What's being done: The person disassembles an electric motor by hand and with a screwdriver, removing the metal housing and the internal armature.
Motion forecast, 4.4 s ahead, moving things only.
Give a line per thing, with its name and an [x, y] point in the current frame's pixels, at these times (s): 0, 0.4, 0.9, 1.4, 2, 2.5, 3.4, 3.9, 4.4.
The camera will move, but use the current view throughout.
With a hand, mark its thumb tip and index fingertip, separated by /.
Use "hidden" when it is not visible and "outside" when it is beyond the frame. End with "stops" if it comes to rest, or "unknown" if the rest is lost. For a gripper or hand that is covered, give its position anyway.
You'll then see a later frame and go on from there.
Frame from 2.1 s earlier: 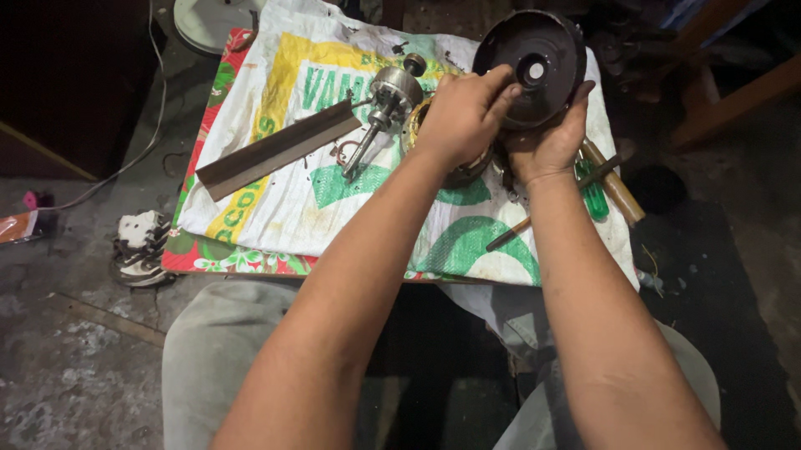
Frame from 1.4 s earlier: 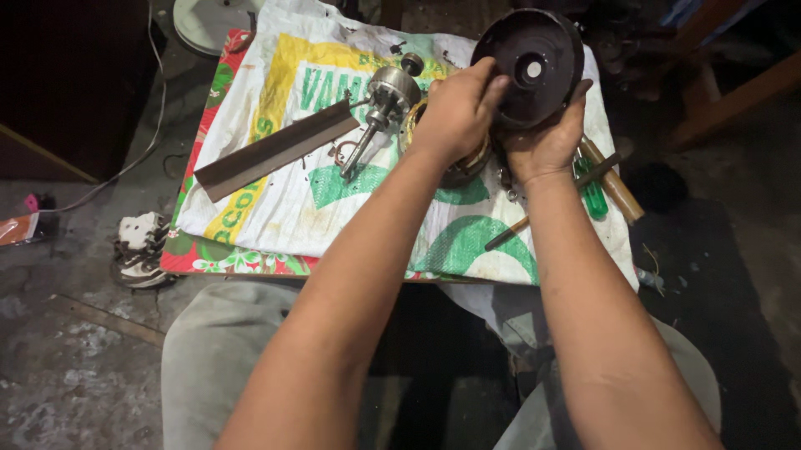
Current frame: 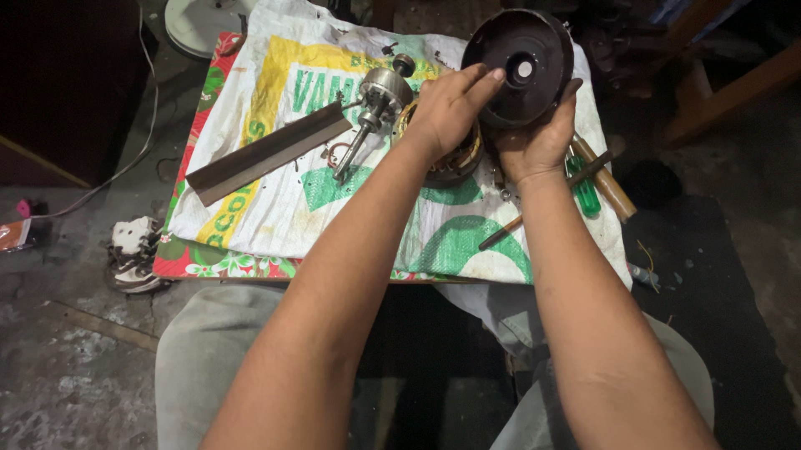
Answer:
left hand: [499, 74]/[485, 69] [500, 91]/[492, 82] [503, 89]/[499, 78] [502, 85]/[498, 77] [500, 93]/[494, 76] [488, 89]/[494, 48] [489, 121]/[499, 106] [481, 130]/[494, 99] [480, 132]/[496, 110]
right hand: [584, 83]/[526, 58] [583, 83]/[529, 57] [581, 86]/[525, 61] [582, 84]/[524, 60] [583, 85]/[528, 62] [583, 84]/[528, 57] [579, 84]/[529, 62] [571, 107]/[521, 73] [558, 108]/[515, 72]

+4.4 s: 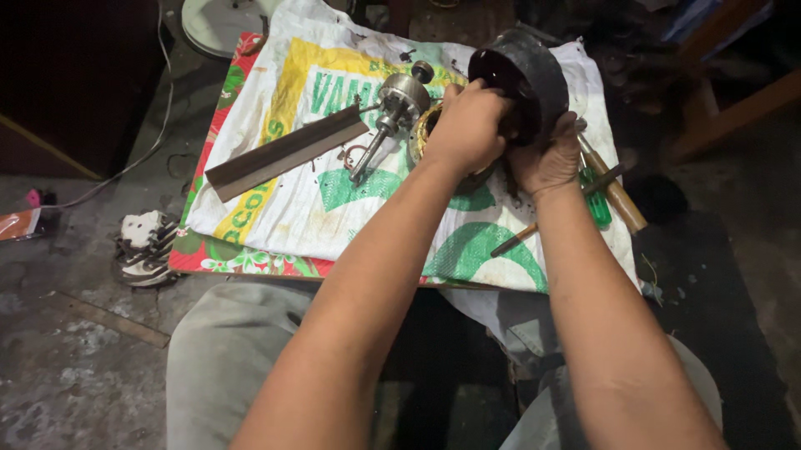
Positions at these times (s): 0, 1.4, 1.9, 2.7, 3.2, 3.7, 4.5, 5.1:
black round metal motor housing: [523, 82] [490, 79] [488, 77] [493, 76] [496, 74] [497, 74] [490, 76] [484, 78]
left hand: [495, 140]/[512, 118] [485, 120]/[493, 86] [489, 114]/[495, 89] [482, 102]/[491, 81] [505, 112]/[510, 87] [515, 112]/[513, 89] [492, 124]/[506, 98] [491, 123]/[492, 106]
right hand: [575, 119]/[532, 82] [546, 85]/[515, 79] [544, 81]/[510, 71] [550, 80]/[512, 66] [558, 76]/[513, 63] [558, 72]/[512, 64] [550, 79]/[509, 71] [542, 85]/[503, 74]

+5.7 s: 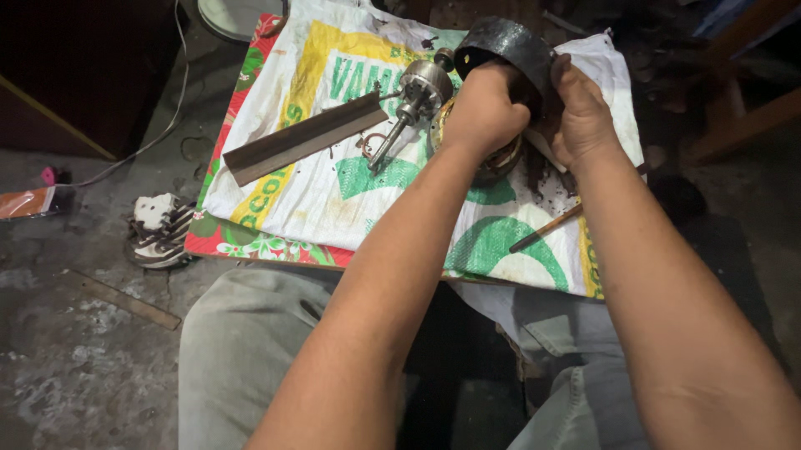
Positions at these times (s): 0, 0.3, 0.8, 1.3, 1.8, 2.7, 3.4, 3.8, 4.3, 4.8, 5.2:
black round metal motor housing: [508, 60] [509, 64] [511, 62] [513, 62] [502, 58] [491, 67] [492, 63] [491, 66] [491, 62] stops
left hand: [520, 106]/[523, 78] [519, 106]/[520, 79] [513, 103]/[518, 77] [514, 106]/[525, 79] [518, 108]/[518, 86] [511, 99]/[506, 81] [510, 100]/[501, 89] [509, 102]/[503, 84] [505, 100]/[505, 81] [506, 97]/[511, 80] [504, 90]/[505, 78]
right hand: [574, 65]/[536, 60] [572, 62]/[528, 65] [573, 94]/[540, 64] [563, 108]/[544, 77] [545, 107]/[552, 83] [541, 94]/[539, 85] [539, 99]/[545, 87] [537, 102]/[541, 97] [539, 97]/[543, 88] [541, 99]/[551, 80] [538, 97]/[540, 77]

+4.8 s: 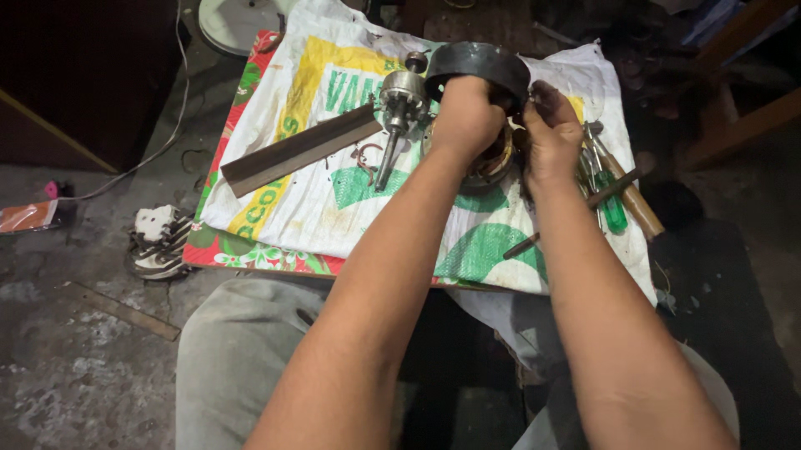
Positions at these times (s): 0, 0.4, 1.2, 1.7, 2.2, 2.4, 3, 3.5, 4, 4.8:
left hand: [494, 106]/[498, 89] [492, 99]/[492, 87] [493, 105]/[486, 98] stops
right hand: [529, 107]/[538, 88] [525, 105]/[527, 86] [536, 100]/[533, 88] [534, 100]/[531, 88] [530, 104]/[534, 89] [529, 103]/[531, 90] [531, 100]/[530, 98] [525, 107]/[529, 99] [533, 104]/[536, 88] [549, 102]/[548, 97]

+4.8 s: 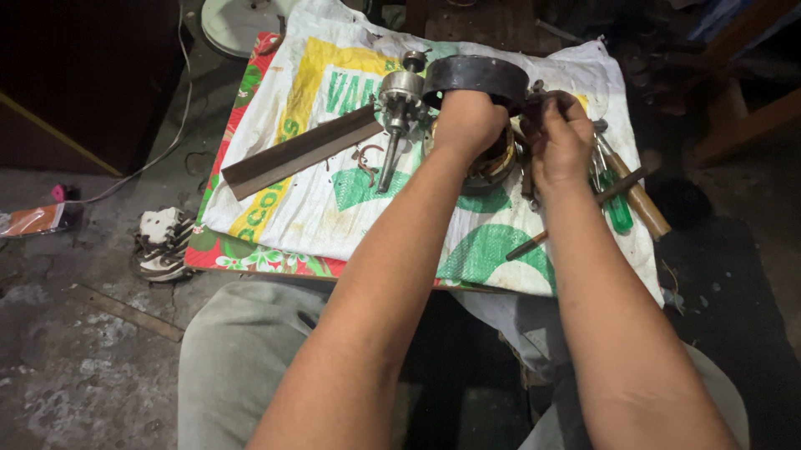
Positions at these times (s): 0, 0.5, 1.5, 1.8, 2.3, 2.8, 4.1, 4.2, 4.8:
black round metal motor housing: [477, 80] [483, 82] [490, 114] [488, 113] [494, 121] [488, 122] [489, 126] [488, 128] [495, 131]
left hand: [497, 107]/[488, 97] [508, 120]/[504, 111] [524, 132]/[491, 56] [515, 133]/[488, 62] [542, 149]/[491, 76] [520, 174]/[498, 69] [513, 174]/[502, 76] [514, 172]/[502, 75] [541, 99]/[511, 77]
right hand: [551, 102]/[550, 97] [537, 107]/[542, 98] [536, 103]/[545, 98] [534, 106]/[541, 102] [536, 106]/[546, 99] [531, 106]/[539, 93] [527, 109]/[520, 101] [526, 108]/[520, 105] [546, 102]/[542, 98]

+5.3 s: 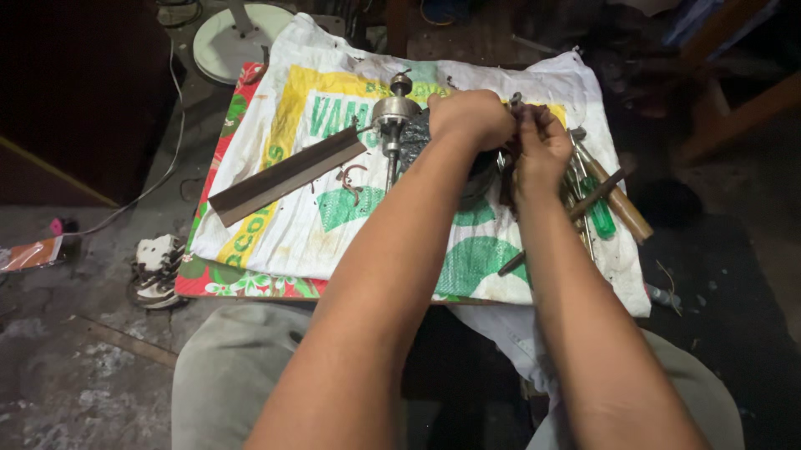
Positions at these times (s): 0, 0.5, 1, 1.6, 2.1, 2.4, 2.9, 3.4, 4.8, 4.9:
left hand: [503, 122]/[489, 122] [500, 125]/[490, 122] [502, 120]/[501, 120] [503, 119]/[499, 117] [501, 120]/[494, 118] [502, 121]/[496, 116] [502, 109]/[499, 106] [497, 120]/[493, 113] stops
right hand: [527, 115]/[526, 110] [572, 116]/[546, 106] [532, 117]/[528, 104] [536, 120]/[539, 107] [532, 123]/[534, 109] [519, 126]/[528, 109] [519, 126]/[526, 115] [503, 138]/[517, 116] [520, 125]/[526, 118] [520, 125]/[526, 119]

